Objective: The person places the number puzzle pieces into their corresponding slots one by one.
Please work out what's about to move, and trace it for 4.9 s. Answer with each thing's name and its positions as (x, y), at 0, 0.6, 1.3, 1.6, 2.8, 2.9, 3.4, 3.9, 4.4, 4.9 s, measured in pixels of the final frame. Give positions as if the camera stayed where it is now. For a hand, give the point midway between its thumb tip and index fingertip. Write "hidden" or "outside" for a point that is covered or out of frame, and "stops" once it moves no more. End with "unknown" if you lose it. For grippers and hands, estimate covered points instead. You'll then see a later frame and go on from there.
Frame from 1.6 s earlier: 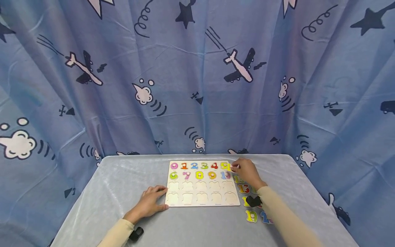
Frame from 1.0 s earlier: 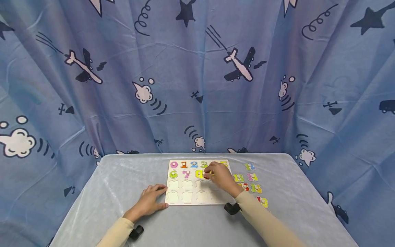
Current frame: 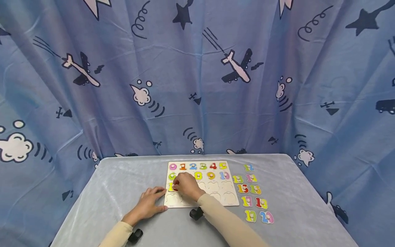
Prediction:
green and blue number 12 piece: (249, 168) (249, 168) (249, 168) (249, 168) (249, 168) (249, 168) (249, 168) (242, 164) (212, 175) (192, 184)
right hand: (180, 186) (179, 186) (208, 167) (235, 161) (257, 166) (257, 167) (255, 167) (249, 163) (220, 174) (200, 182)

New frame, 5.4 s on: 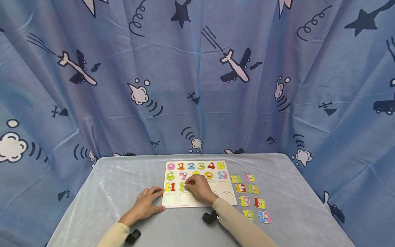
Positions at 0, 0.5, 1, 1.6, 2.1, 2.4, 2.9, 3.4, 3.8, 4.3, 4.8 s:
yellow and green number 13 piece: (236, 179) (236, 179) (236, 179) (236, 179) (236, 179) (236, 179) (229, 177) (206, 181) (198, 186) stops
right hand: (191, 185) (192, 183) (212, 174) (240, 172) (244, 176) (243, 177) (237, 175) (214, 180) (206, 184) stops

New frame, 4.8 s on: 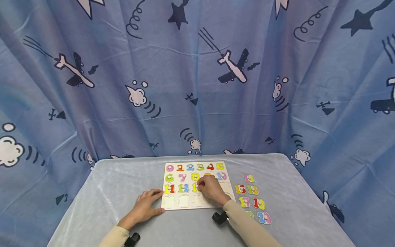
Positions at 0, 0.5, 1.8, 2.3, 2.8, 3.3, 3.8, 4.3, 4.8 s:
pink number 14 piece: (249, 178) (249, 178) (248, 178) (238, 175) (216, 186) (210, 186) stops
right hand: (204, 186) (221, 176) (257, 177) (246, 175) (224, 185) (218, 185) (219, 185) (240, 180) (248, 187)

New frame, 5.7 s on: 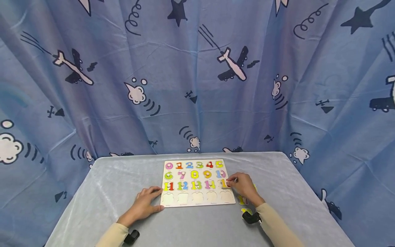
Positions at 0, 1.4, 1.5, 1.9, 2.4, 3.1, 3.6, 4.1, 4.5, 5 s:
green and orange number 16 piece: (251, 187) (251, 187) (251, 187) (251, 187) (240, 182) (198, 190) (181, 196) (169, 198) stops
right hand: (234, 182) (251, 177) (255, 179) (259, 187) (248, 182) (206, 191) (188, 195) (177, 197) (175, 198) (191, 187)

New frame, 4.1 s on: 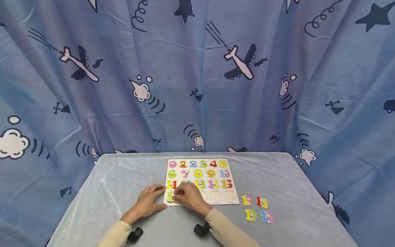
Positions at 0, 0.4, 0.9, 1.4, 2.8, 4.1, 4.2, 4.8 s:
yellow and pink number 17 piece: (247, 200) (247, 200) (247, 200) hidden (247, 201) (201, 194) (197, 195) (186, 197)
right hand: (180, 196) (179, 197) (195, 186) (229, 189) (255, 200) (208, 194) (204, 194) (195, 196)

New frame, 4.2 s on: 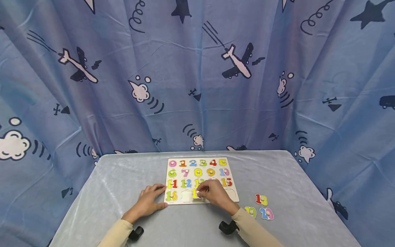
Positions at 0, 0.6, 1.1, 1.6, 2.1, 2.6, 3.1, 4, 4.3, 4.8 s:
yellow and pink number 17 piece: (197, 193) (186, 196) stops
red and yellow number 18 piece: (262, 200) (262, 200) (262, 200) (262, 200) (262, 200) (262, 200) (262, 200) (261, 200) (259, 198) (236, 187)
right hand: (204, 193) (195, 195) (194, 195) (208, 186) (237, 188) (259, 189) (268, 196) (270, 200) (267, 197) (244, 186)

